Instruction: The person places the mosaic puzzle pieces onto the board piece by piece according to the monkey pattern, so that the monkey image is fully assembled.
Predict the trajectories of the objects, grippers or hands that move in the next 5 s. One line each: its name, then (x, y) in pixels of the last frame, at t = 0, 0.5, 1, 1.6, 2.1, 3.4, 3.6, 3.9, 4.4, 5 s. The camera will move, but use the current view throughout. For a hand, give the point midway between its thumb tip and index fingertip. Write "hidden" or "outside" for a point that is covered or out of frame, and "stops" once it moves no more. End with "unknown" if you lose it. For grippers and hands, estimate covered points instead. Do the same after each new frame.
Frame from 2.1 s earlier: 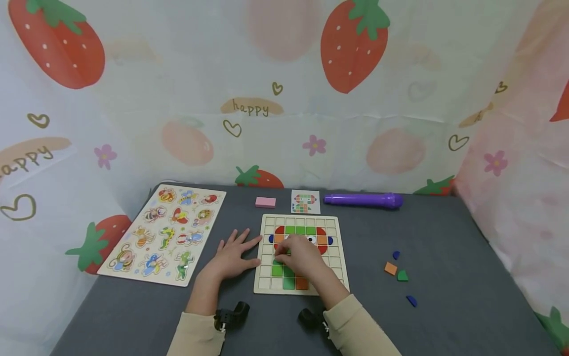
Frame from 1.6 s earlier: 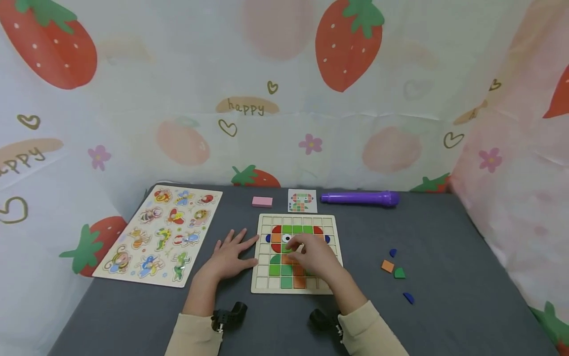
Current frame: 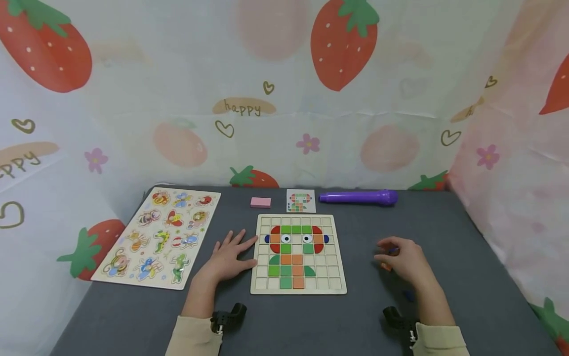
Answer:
orange square tile: (385, 266) (386, 264) (375, 259) (339, 251) (301, 257) (273, 283) stops
right hand: (365, 247) (373, 255) (366, 257) (333, 246) (300, 252) (270, 274) (273, 272) (287, 261) (316, 251) (360, 246)

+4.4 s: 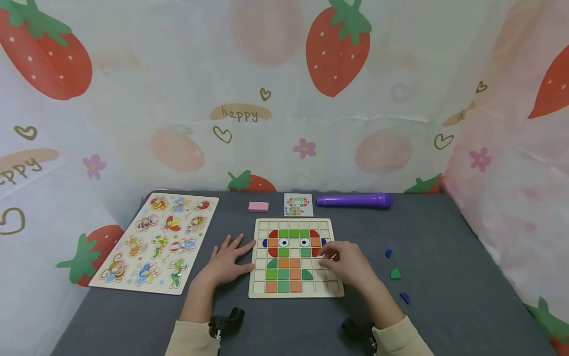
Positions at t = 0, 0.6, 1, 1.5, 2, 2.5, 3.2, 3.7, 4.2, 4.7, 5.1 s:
green quarter-circle tile: (395, 274) (395, 274) (395, 274) (391, 277) (376, 260) (344, 248) (311, 253) (284, 263) (262, 276) (258, 286) (259, 286)
right hand: (313, 254) (357, 249) (381, 254) (378, 265) (366, 251) (339, 245) (308, 248) (281, 257) (261, 269) (256, 277) (259, 276)

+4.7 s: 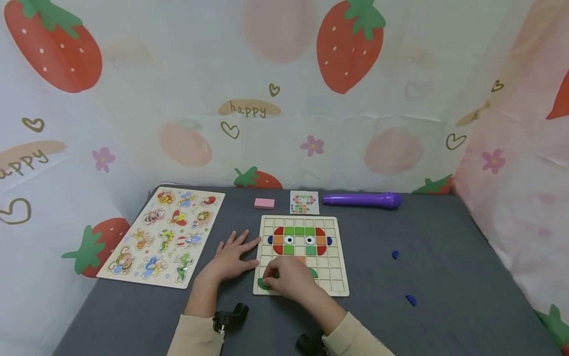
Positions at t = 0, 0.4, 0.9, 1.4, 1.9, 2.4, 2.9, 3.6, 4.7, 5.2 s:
blue semicircle tile: (411, 300) (411, 300) (411, 300) (411, 300) (411, 300) (411, 300) (411, 300) (409, 298) (345, 254) (310, 258)
right hand: (261, 274) (264, 273) (268, 271) (286, 265) (319, 256) (354, 254) (384, 266) (394, 287) (338, 246) (306, 250)

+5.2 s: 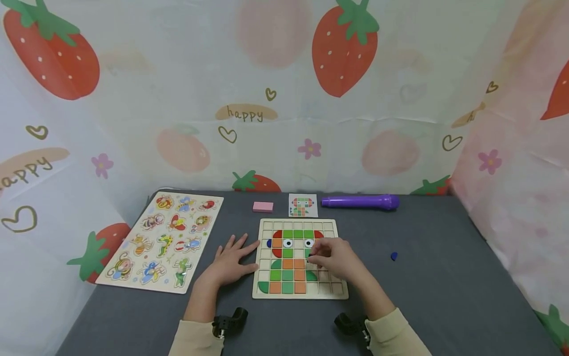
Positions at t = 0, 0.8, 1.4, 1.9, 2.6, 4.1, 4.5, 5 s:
blue semicircle tile: (309, 261) (267, 272) (261, 275) stops
blue semicircle tile: (394, 256) (394, 256) (394, 256) (394, 256) (394, 256) (394, 255) (394, 252) (386, 247)
right hand: (305, 253) (264, 262) (259, 265) (280, 247) (321, 236) (382, 247) (384, 246) (375, 241)

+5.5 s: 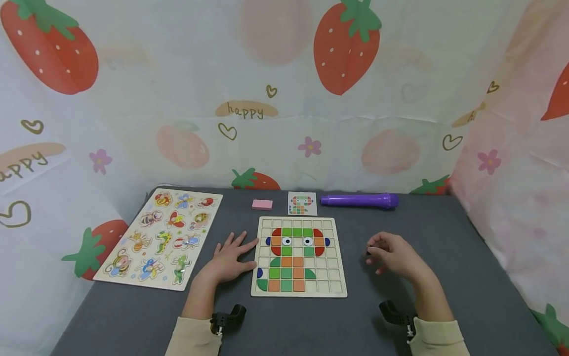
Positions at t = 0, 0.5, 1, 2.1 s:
blue semicircle tile: (368, 254) (343, 254) (314, 257) (263, 261)
right hand: (358, 244) (335, 249) (310, 249) (262, 251)

